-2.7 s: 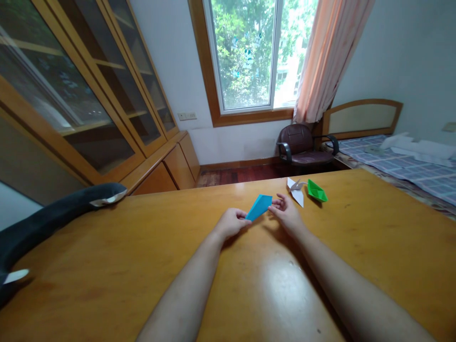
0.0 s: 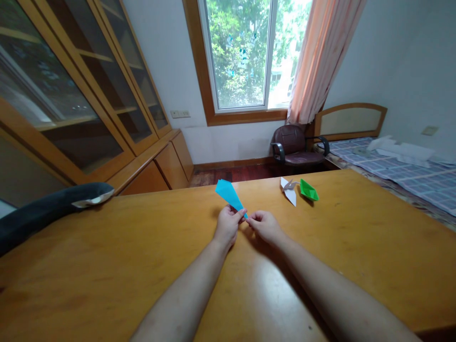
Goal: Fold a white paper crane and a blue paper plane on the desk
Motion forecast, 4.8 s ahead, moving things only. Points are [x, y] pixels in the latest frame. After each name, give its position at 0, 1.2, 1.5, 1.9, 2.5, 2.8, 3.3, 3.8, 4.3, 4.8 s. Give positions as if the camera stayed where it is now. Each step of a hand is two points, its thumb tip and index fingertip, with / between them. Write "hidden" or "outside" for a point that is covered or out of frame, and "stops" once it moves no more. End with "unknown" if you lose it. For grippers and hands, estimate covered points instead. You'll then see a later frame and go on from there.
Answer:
blue folded paper: [230, 196] [230, 197] [231, 197] [243, 201] [249, 208] [251, 208] [260, 218] [254, 230] [251, 219] [250, 220]
left hand: [249, 209]/[241, 208] [247, 209]/[241, 208] [250, 211]/[242, 209] [257, 219]/[249, 212] [261, 228]/[255, 218] [261, 231]/[256, 222] [264, 242]/[257, 233] [250, 236]/[245, 240] [250, 221]/[251, 220] [249, 222]/[249, 223]
right hand: [245, 219]/[250, 226] [247, 218]/[253, 225] [245, 218]/[253, 226] [249, 215]/[251, 218] [250, 217]/[254, 220] [252, 214]/[257, 219] [272, 196]/[274, 203] [256, 222]/[250, 220] [256, 218]/[256, 224] [257, 219]/[258, 226]

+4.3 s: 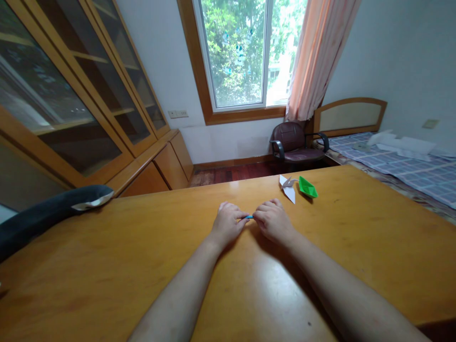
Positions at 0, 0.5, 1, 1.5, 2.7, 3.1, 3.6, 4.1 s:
left hand: [249, 219]/[250, 219] [249, 220]/[249, 222] [241, 217]/[239, 220] [239, 207]/[241, 205] [244, 222]/[242, 225] [240, 226]/[240, 229] [244, 224]/[244, 228] [244, 224]/[245, 228]
right hand: [255, 216]/[256, 222] [256, 218]/[257, 224] [258, 217]/[258, 223] [257, 214]/[257, 219] [267, 209]/[265, 211] [253, 218]/[250, 216] [248, 222]/[246, 222] [249, 221]/[247, 223]

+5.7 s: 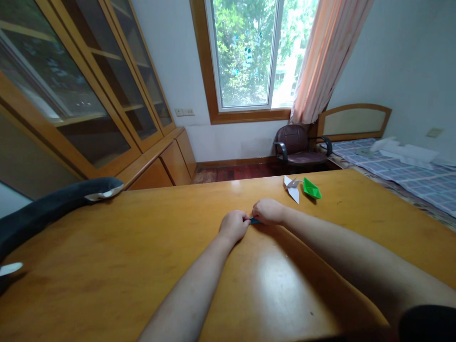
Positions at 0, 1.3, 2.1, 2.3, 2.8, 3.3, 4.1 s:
left hand: [248, 221]/[249, 223] [240, 223]/[241, 226] [242, 222]/[241, 226] [242, 222]/[242, 227] [242, 224]/[242, 228] [242, 225]/[241, 229] [236, 225]/[240, 226]

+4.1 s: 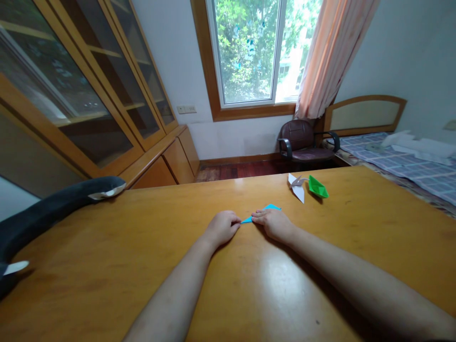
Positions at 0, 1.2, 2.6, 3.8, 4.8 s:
blue folded paper: [261, 214] [253, 218] [286, 209] [254, 215] [254, 215]
left hand: [238, 224]/[242, 226] [248, 222]/[246, 226] [251, 218]/[251, 220] [246, 217]/[245, 223] [246, 217]/[246, 221]
right hand: [258, 223]/[249, 222] [255, 221]/[252, 223] [259, 218]/[259, 223] [260, 215]/[260, 220] [263, 215]/[262, 221]

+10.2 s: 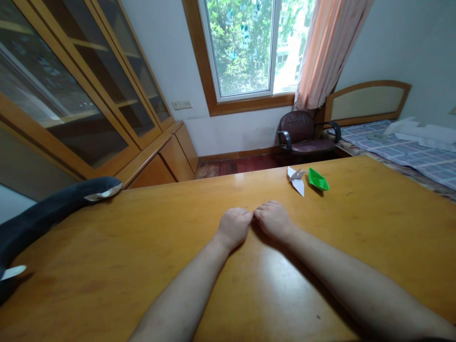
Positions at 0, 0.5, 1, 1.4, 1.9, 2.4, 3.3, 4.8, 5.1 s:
blue folded paper: [254, 210] [252, 207] [249, 193] [261, 206] [258, 215] [259, 217] [266, 217] [241, 188] [240, 188]
left hand: [252, 218]/[248, 224] [240, 212]/[239, 217] [243, 202]/[244, 206] [260, 210]/[261, 215] [254, 210]/[258, 207] [252, 210]/[253, 195] [265, 232]/[266, 231] [252, 209]/[245, 195] [251, 207]/[242, 194]
right hand: [257, 218]/[259, 222] [277, 205]/[276, 209] [255, 209]/[253, 212] [256, 205]/[264, 211] [252, 211]/[257, 213] [252, 213]/[255, 212] [266, 194]/[270, 200] [247, 216]/[254, 225] [246, 217]/[254, 228]

